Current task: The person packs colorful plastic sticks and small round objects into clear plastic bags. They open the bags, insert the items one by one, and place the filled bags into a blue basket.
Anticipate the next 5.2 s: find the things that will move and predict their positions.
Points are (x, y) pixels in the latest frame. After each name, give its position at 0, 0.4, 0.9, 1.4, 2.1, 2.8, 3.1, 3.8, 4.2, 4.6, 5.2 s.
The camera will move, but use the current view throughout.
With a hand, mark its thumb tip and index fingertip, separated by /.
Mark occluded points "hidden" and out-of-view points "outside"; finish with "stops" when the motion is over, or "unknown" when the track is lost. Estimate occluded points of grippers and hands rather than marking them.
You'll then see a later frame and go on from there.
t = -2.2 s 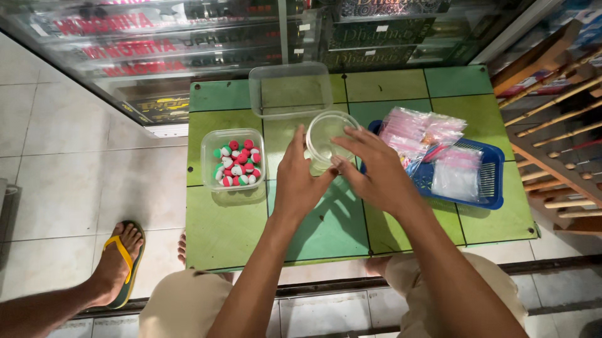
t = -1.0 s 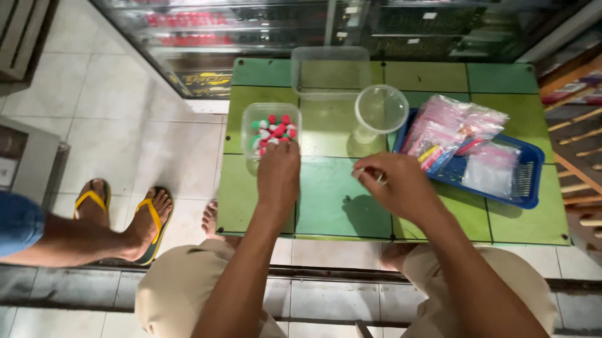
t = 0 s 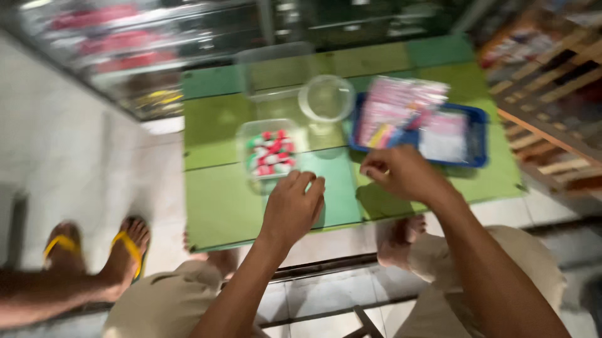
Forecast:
small clear zip bag: (444, 136) (444, 136) (456, 134) (479, 135) (363, 147) (341, 133) (332, 135) (315, 126) (299, 133) (293, 140) (298, 153)
left hand: (319, 192)/(321, 184) (375, 212)/(381, 205) (424, 197)/(432, 186) (446, 150)/(434, 117) (351, 158)/(346, 145) (340, 145)/(334, 130) (320, 135)/(317, 131) (287, 128)/(270, 99) (282, 141)/(271, 119) (272, 147)/(262, 128) (309, 186)/(286, 115)
right hand: (367, 173)/(361, 167) (444, 148)/(450, 140) (446, 149)/(444, 149) (468, 148)/(468, 122) (371, 147)/(366, 132) (349, 132)/(351, 107) (349, 135)/(343, 131) (341, 139)/(321, 130) (332, 141)/(316, 129) (324, 150)/(315, 132) (315, 161)/(305, 150)

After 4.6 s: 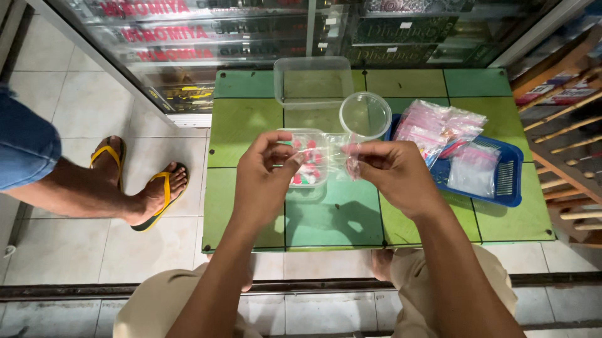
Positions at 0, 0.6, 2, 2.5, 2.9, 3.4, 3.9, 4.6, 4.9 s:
small clear zip bag: (327, 156) (332, 170) (287, 162) (298, 176) (297, 176) (306, 178) (310, 181) (292, 178) (291, 182)
left hand: (301, 160)/(292, 139) (334, 204)/(321, 128) (309, 169)/(284, 137) (302, 185)/(296, 140) (304, 186)/(296, 141) (324, 181)/(307, 146) (326, 192)/(310, 154) (312, 188)/(299, 150) (305, 192)/(294, 153)
right hand: (352, 168)/(346, 149) (342, 178)/(333, 166) (327, 195)/(325, 190) (313, 189)/(315, 180) (316, 170)/(325, 136) (319, 181)/(326, 148) (314, 184)/(320, 154) (323, 178)/(317, 165) (321, 177)/(320, 164)

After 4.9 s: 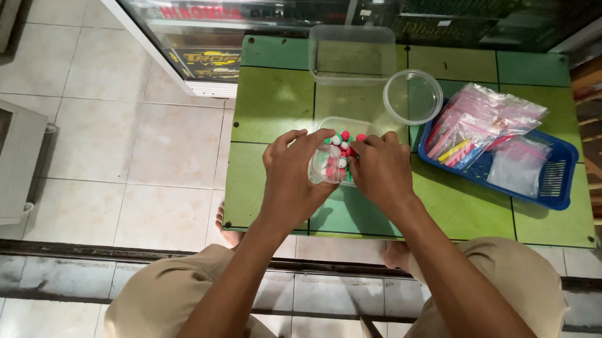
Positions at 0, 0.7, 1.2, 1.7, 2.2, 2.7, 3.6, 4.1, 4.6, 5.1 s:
small clear zip bag: (326, 165) (334, 162) (343, 170) (347, 165) (305, 150) (296, 145) (325, 161) (340, 173) (332, 170) (297, 151)
red and white ball: hidden (364, 162) (345, 171) hidden hidden hidden hidden hidden hidden hidden
red and white ball: hidden hidden hidden hidden hidden hidden (360, 156) (349, 168) hidden hidden
left hand: (340, 177)/(333, 134) (339, 177)/(338, 128) (341, 184)/(349, 136) (352, 176)/(355, 130) (335, 160)/(305, 119) (332, 153)/(302, 121) (332, 168)/(325, 128) (345, 187)/(345, 137) (352, 176)/(338, 132) (326, 158)/(298, 119)
right hand: (352, 161)/(352, 147) (363, 171)/(366, 151) (348, 180)/(344, 160) (356, 169)/(357, 144) (379, 162)/(369, 150) (362, 169)/(352, 157) (360, 165)/(360, 146) (350, 178)/(347, 157) (367, 166)/(360, 145) (343, 173)/(333, 172)

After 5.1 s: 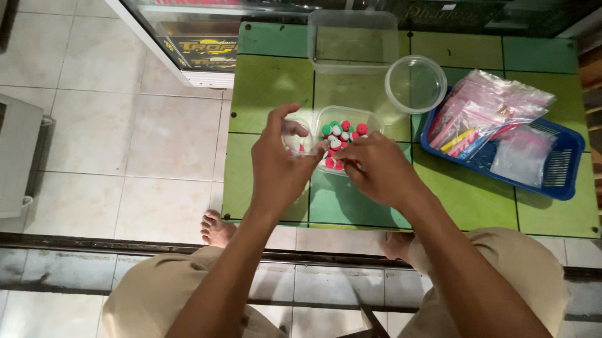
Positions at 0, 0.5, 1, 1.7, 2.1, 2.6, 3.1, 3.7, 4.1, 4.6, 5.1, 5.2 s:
small clear zip bag: (296, 142) (301, 145) (308, 148) (337, 159) (339, 167) (302, 143) (302, 144) (310, 147) (319, 150) (338, 156) (345, 168) (349, 158)
red and white ball: hidden hidden hidden hidden hidden hidden hidden hidden (355, 141) (354, 156) (348, 163) (358, 152)
left hand: (327, 149)/(297, 109) (325, 150)/(298, 111) (326, 154)/(305, 114) (337, 166)/(336, 119) (338, 177)/(343, 128) (334, 152)/(302, 113) (333, 151)/(301, 111) (331, 154)/(306, 110) (336, 158)/(316, 113) (338, 166)/(331, 119) (344, 180)/(350, 125) (361, 191)/(349, 116)
right hand: (344, 164)/(334, 163) (343, 171)/(333, 172) (347, 158)/(330, 143) (353, 164)/(349, 142) (351, 174)/(338, 148) (368, 144)/(359, 132) (341, 156)/(336, 143) (336, 151)/(334, 142) (353, 150)/(352, 130) (353, 168)/(350, 141) (354, 175)/(340, 150) (363, 167)/(349, 139)

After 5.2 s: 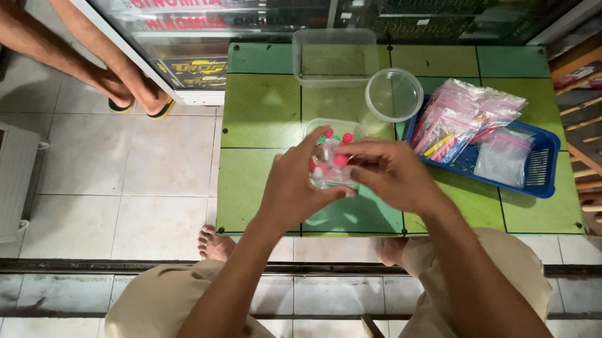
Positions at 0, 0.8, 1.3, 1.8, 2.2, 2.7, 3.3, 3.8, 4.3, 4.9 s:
small clear zip bag: (332, 165) (337, 148) (341, 147) (343, 150) (344, 139) (350, 141) (349, 149) (336, 152) (344, 164) (351, 173)
left hand: (346, 196)/(330, 126) (332, 159)/(319, 134) (327, 157)/(315, 132) (334, 161)/(326, 139) (334, 160)/(330, 143) (329, 153)/(328, 140) (332, 156)/(333, 149) (344, 173)/(324, 139) (346, 181)/(332, 142) (338, 164)/(339, 149)
right hand: (346, 174)/(331, 147) (354, 167)/(353, 135) (352, 159)/(344, 150) (350, 159)/(344, 158) (351, 162)/(375, 94) (351, 171)/(367, 96) (344, 173)/(357, 104) (355, 157)/(361, 110) (349, 166)/(359, 104) (353, 159)/(356, 117)

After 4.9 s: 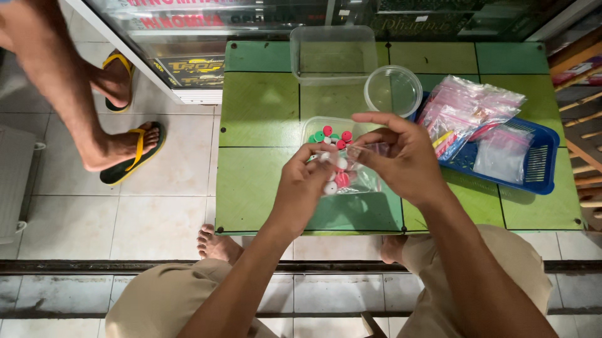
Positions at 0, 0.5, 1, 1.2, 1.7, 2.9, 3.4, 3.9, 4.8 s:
small clear zip bag: (350, 171) (351, 170) (331, 149) (331, 146) (330, 145) (344, 157) (359, 160) (413, 150) (490, 126)
left hand: (337, 162)/(338, 147) (338, 159)/(329, 144) (325, 152)/(314, 138) (323, 149)/(311, 135) (323, 148)/(311, 133) (336, 161)/(327, 142) (356, 163)/(347, 142) (401, 167)/(384, 141) (495, 190)/(489, 165)
right hand: (352, 157)/(355, 115) (348, 155)/(355, 115) (364, 161)/(362, 110) (361, 163)/(358, 111) (359, 162)/(360, 114) (369, 154)/(370, 104) (376, 147)/(374, 126) (426, 161)/(424, 150) (503, 130)/(498, 119)

